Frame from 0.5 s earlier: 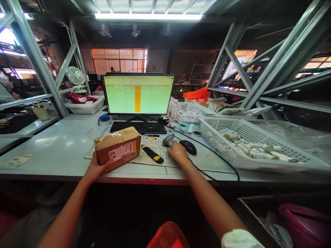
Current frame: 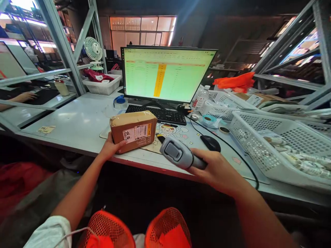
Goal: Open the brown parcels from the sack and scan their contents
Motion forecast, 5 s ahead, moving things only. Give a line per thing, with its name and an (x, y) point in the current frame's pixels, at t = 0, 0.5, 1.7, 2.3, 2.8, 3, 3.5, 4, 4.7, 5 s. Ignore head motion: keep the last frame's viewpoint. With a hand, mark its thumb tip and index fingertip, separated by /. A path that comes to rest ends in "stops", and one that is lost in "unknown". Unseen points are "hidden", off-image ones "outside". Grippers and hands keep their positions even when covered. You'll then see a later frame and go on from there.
grey barcode scanner: (180, 154) (180, 137) hidden (191, 140) stops
black and yellow utility knife: (161, 138) (161, 138) (161, 138) (172, 141) (155, 135) (144, 132) (143, 134) (133, 141) (163, 140) (162, 138)
brown parcel with white label: (133, 131) (133, 131) (133, 134) (128, 128) (123, 130) (122, 130) (120, 135) (114, 144) (116, 137) (116, 134)
left hand: (126, 141)/(118, 132) (125, 139)/(118, 131) (125, 140)/(118, 132) (120, 135)/(109, 125) (120, 139)/(121, 121) (119, 139)/(121, 122) (111, 144)/(110, 125) (103, 156)/(100, 135) unknown
right hand: (185, 163)/(182, 158) (181, 145)/(183, 139) (164, 123)/(167, 121) (170, 133)/(164, 127) (155, 136)/(150, 123) (146, 138)/(142, 124) (152, 138)/(137, 130) (148, 144)/(129, 140) (163, 141)/(158, 134) (162, 139)/(159, 133)

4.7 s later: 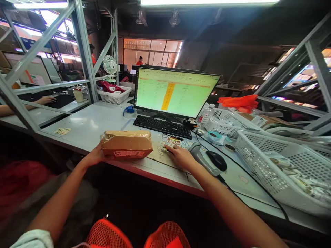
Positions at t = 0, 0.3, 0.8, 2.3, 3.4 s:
black and yellow utility knife: (170, 152) (169, 150) (165, 145) (131, 124) (168, 151)
right hand: (170, 153)/(165, 146) (169, 151)/(166, 145) (153, 133)/(155, 137) (132, 128)/(134, 128) (145, 127)/(140, 129)

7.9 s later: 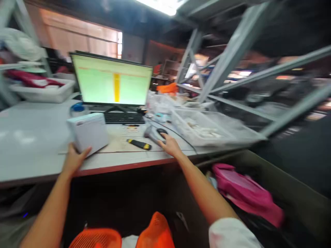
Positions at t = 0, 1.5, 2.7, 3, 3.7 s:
right hand: (159, 141)/(160, 134) (158, 132)/(160, 129) stops

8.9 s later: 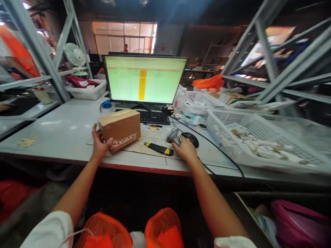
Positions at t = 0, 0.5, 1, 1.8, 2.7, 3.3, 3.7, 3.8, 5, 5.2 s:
grey barcode scanner: (174, 137) (180, 123) (155, 115) (168, 136) stops
black and yellow utility knife: (159, 148) (159, 148) (159, 148) (159, 148) (154, 145) (131, 132) (139, 142) (149, 141) (166, 157) (168, 158)
brown parcel with beauty logo: (120, 130) (130, 147) (131, 147) hidden (121, 132) (109, 133) (104, 130) (100, 127) (126, 149) (127, 145)
left hand: (114, 137)/(98, 123) (115, 162)/(124, 156) (115, 163)/(122, 157) unknown
right hand: (173, 143)/(180, 136) (178, 132)/(184, 136) (155, 123)/(167, 124) (160, 121)/(159, 119) (155, 147)/(153, 142) (132, 133)/(126, 123) (140, 145)/(134, 136) (144, 143)/(141, 132) (158, 149)/(154, 140) (160, 150)/(157, 142)

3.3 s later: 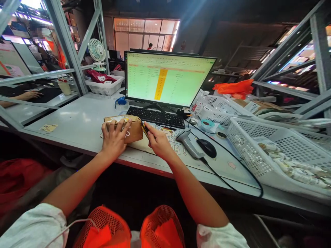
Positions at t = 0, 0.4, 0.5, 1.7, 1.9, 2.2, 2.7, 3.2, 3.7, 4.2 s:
black and yellow utility knife: (146, 131) (153, 143) (163, 144) (182, 161) (183, 163) (189, 159) (177, 155) (175, 153) (173, 153) (155, 129)
brown parcel with beauty logo: (125, 130) (121, 125) (117, 122) (138, 147) (140, 143) (130, 133) (129, 132) (130, 133) (131, 134) (137, 142)
left hand: (123, 139)/(131, 119) (121, 135)/(119, 114) (120, 134)/(111, 111) (126, 156)/(124, 145) (128, 154)/(125, 144) (124, 144)/(116, 128) (123, 144)/(115, 129) (123, 144)/(114, 128) (123, 146)/(116, 132) (122, 151)/(121, 138)
right hand: (148, 132)/(143, 122) (155, 146)/(150, 135) (160, 145)/(157, 133) (175, 153)/(170, 143) (178, 155)/(173, 146) (185, 152)/(187, 154) (178, 153)/(180, 140) (174, 156)/(177, 138) (172, 159)/(177, 137) (158, 136)/(153, 122)

